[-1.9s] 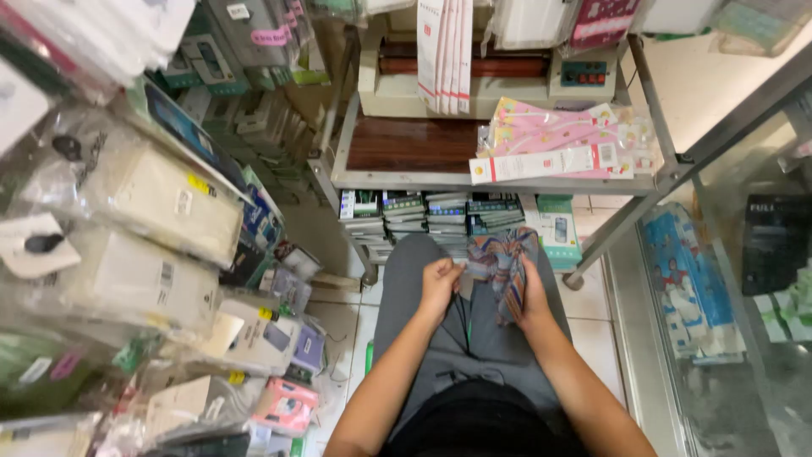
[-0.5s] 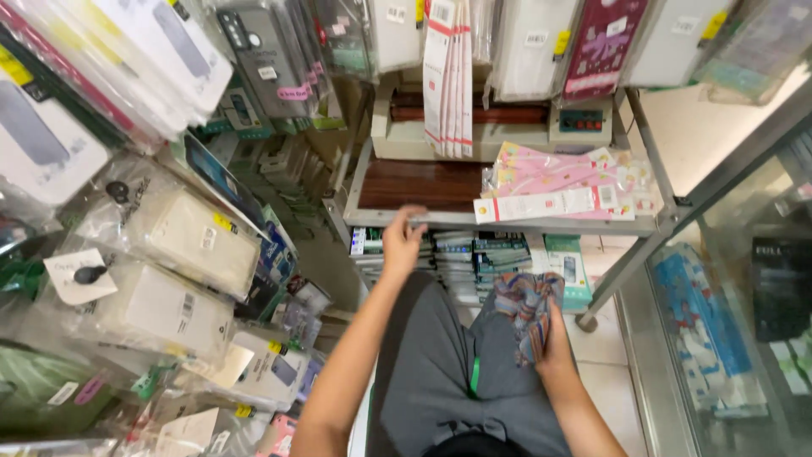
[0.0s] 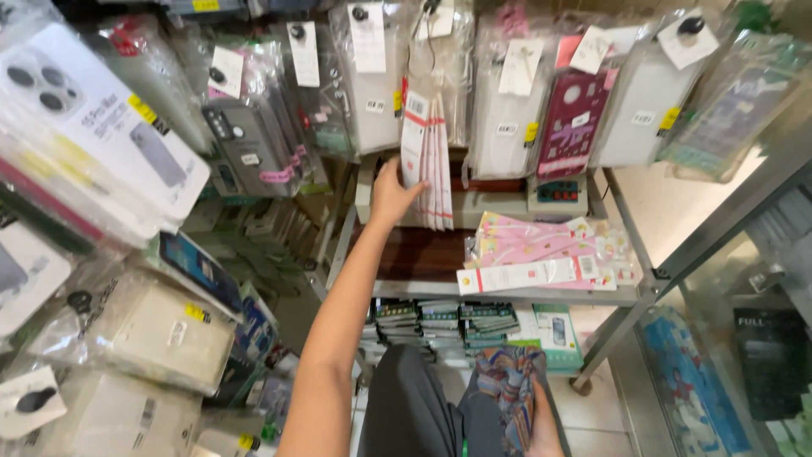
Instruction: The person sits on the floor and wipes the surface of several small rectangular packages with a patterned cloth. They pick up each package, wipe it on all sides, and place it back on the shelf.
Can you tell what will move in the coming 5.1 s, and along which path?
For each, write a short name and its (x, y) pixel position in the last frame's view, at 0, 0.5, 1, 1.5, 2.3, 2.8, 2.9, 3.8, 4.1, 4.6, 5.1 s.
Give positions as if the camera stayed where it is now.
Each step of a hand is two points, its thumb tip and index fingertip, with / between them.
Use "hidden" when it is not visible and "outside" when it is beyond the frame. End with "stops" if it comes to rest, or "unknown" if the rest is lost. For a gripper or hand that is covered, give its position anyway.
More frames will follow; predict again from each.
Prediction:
striped patterned cloth: (510, 387) (507, 389) (508, 390) (519, 423) outside outside outside outside outside outside outside
long pink and white package: (414, 142) (400, 124) (389, 183) (385, 342) outside outside outside outside outside (479, 452) outside
left hand: (423, 185)/(401, 159) (412, 173)/(393, 146) (409, 212)/(391, 173) (369, 361)/(411, 329) outside outside outside outside outside outside outside
right hand: (531, 377)/(511, 367) (528, 378)/(507, 370) (533, 381)/(513, 370) (556, 396)/(531, 385) outside outside/(614, 453) outside outside outside outside outside

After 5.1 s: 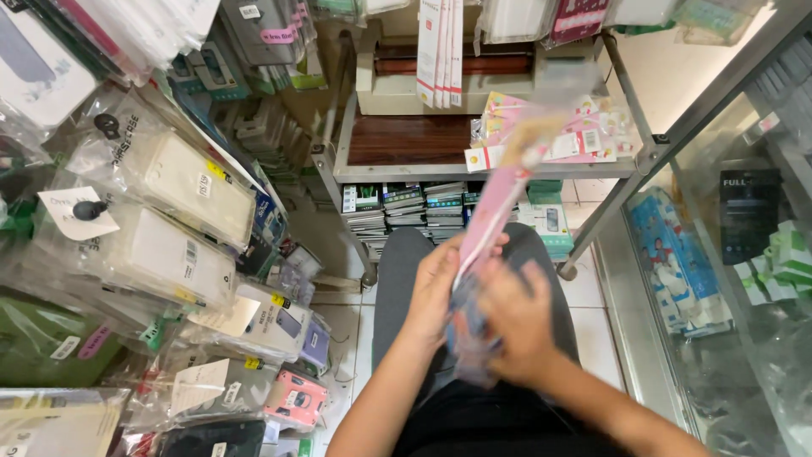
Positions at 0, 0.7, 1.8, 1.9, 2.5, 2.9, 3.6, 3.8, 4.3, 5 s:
striped patterned cloth: (467, 330) (466, 331) (596, 232) (573, 251) (612, 256) (479, 349) (492, 283) (538, 237) (473, 265) (494, 284)
long pink and white package: (492, 216) (499, 209) (553, 246) (557, 236) (576, 236) (520, 208) (501, 224) (514, 252) (489, 212) (484, 245)
left hand: (457, 253)/(487, 236) (463, 250)/(489, 238) (506, 290)/(533, 276) (506, 282)/(531, 264) (517, 299)/(534, 274) (508, 272)/(486, 212) (480, 263)/(487, 246) (494, 279)/(508, 255) (441, 261)/(456, 252) (471, 257)/(492, 239)
right hand: (461, 350)/(465, 289) (478, 337)/(465, 306) (586, 245)/(603, 185) (581, 272)/(599, 216) (588, 286)/(655, 215) (474, 354)/(484, 317) (491, 280)/(488, 241) (541, 235)/(541, 190) (457, 296)/(476, 217) (481, 280)/(499, 232)

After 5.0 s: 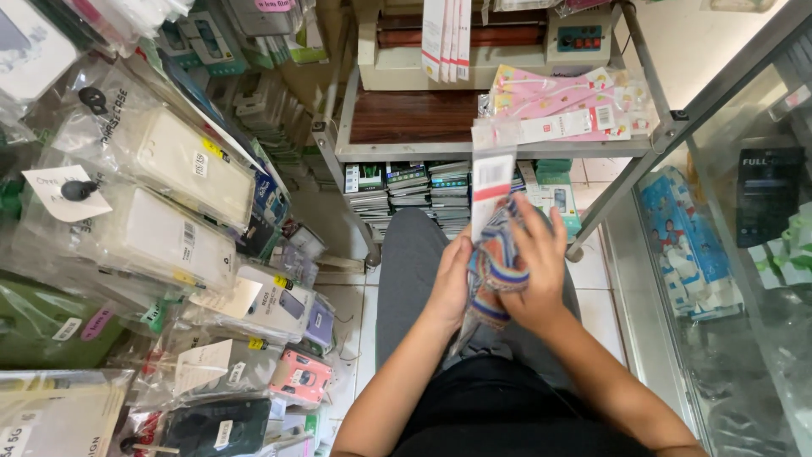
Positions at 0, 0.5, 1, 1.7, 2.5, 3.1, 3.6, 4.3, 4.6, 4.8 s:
striped patterned cloth: (497, 269) (471, 302) (469, 329) (473, 316) (534, 271) (509, 272) (499, 275) (484, 320) (572, 298) (497, 349)
long pink and white package: (487, 228) (478, 231) (467, 230) (484, 228) (512, 242) (506, 231) (481, 236) (484, 245) (536, 277) (530, 234)
left hand: (474, 240)/(496, 221) (454, 229)/(490, 221) (448, 233)/(471, 206) (461, 235)/(489, 214) (501, 262)/(518, 232) (484, 250)/(501, 227) (471, 261)/(493, 231) (484, 266)/(493, 213) (534, 317)/(552, 244) (517, 276)/(536, 213)
right hand: (484, 265)/(504, 215) (476, 338)/(475, 256) (472, 357)/(469, 277) (475, 331)/(486, 265) (517, 268)/(574, 221) (488, 262)/(520, 217) (478, 278)/(502, 219) (489, 315)/(482, 294) (558, 297)/(583, 246) (502, 308)/(537, 293)

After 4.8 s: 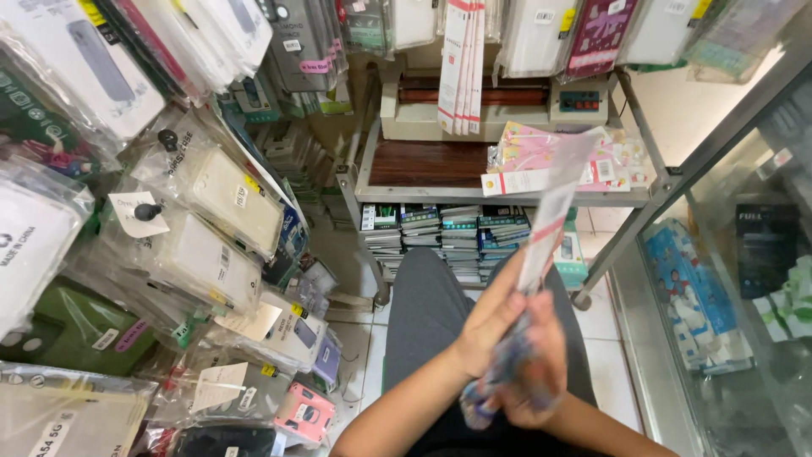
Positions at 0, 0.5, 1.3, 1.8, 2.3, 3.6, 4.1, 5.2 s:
striped patterned cloth: (505, 374) (526, 317) (486, 367) (465, 371) (470, 398) (522, 319) (495, 317) (535, 294)
long pink and white package: (535, 264) (521, 273) (520, 279) (494, 271) (511, 292) (520, 282) (507, 276) (532, 265)
left hand: (524, 301)/(541, 246) (509, 305)/(519, 243) (494, 282)/(522, 236) (462, 270)/(487, 225) (466, 301)/(508, 254) (502, 300)/(518, 266) (478, 297)/(489, 270) (513, 298)/(529, 264)
right hand: (510, 336)/(544, 322) (512, 302)/(536, 267) (478, 369)/(485, 335) (463, 372)/(456, 346) (462, 389)/(461, 377) (509, 309)/(527, 281) (475, 314)/(485, 287) (512, 311)/(553, 248)

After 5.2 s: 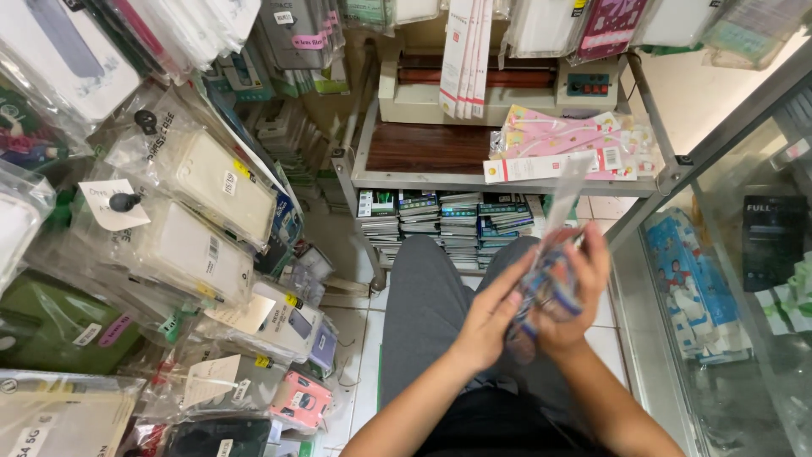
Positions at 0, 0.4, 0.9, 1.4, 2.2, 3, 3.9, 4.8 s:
striped patterned cloth: (546, 292) (516, 344) (467, 369) (608, 273) (523, 327) (577, 286) (658, 301) (688, 307)
long pink and white package: (543, 260) (519, 251) (453, 242) (568, 279) (552, 282) (633, 274) (604, 294) (558, 258)
left hand: (521, 296)/(539, 260) (507, 273)/(511, 226) (422, 227)/(426, 190) (540, 323)/(559, 286) (545, 313)/(530, 287) (530, 341)/(546, 337) (529, 337)/(560, 363) (497, 299)/(531, 271)
right hand: (520, 309)/(566, 244) (509, 324)/(519, 283) (461, 357)/(471, 322) (597, 267)/(639, 224) (501, 330)/(524, 281) (587, 311)/(580, 298) (645, 291)/(646, 279) (735, 310)/(705, 296)

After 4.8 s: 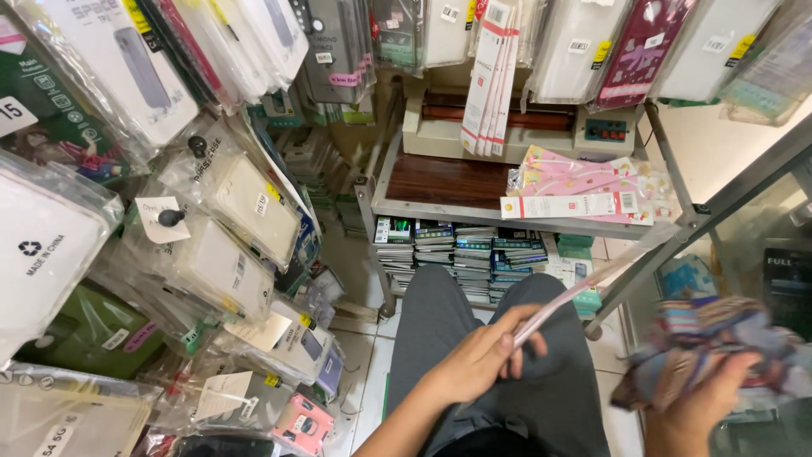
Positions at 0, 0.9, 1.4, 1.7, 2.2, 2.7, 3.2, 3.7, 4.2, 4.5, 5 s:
striped patterned cloth: (704, 353) (559, 393) (602, 385) (585, 389) (549, 399) (552, 405) (537, 385) (713, 359) (606, 371) (652, 370) (630, 356)
long pink and white package: (571, 294) (573, 294) (588, 319) (612, 338) (550, 279) (582, 304) (538, 292) (630, 342) (580, 323) (589, 343) (587, 335)
left hand: (509, 331)/(544, 306) (530, 347)/(549, 305) (536, 376)/(558, 341) (565, 381)/(588, 347) (531, 342)/(539, 301) (539, 353)/(555, 308) (513, 326)/(534, 290) (570, 369)/(597, 346) (556, 361)/(571, 328) (555, 369)/(578, 341) (553, 366)/(575, 338)
right hand: (753, 359)/(722, 344) (540, 380)/(543, 344) (607, 387)/(612, 364) unknown

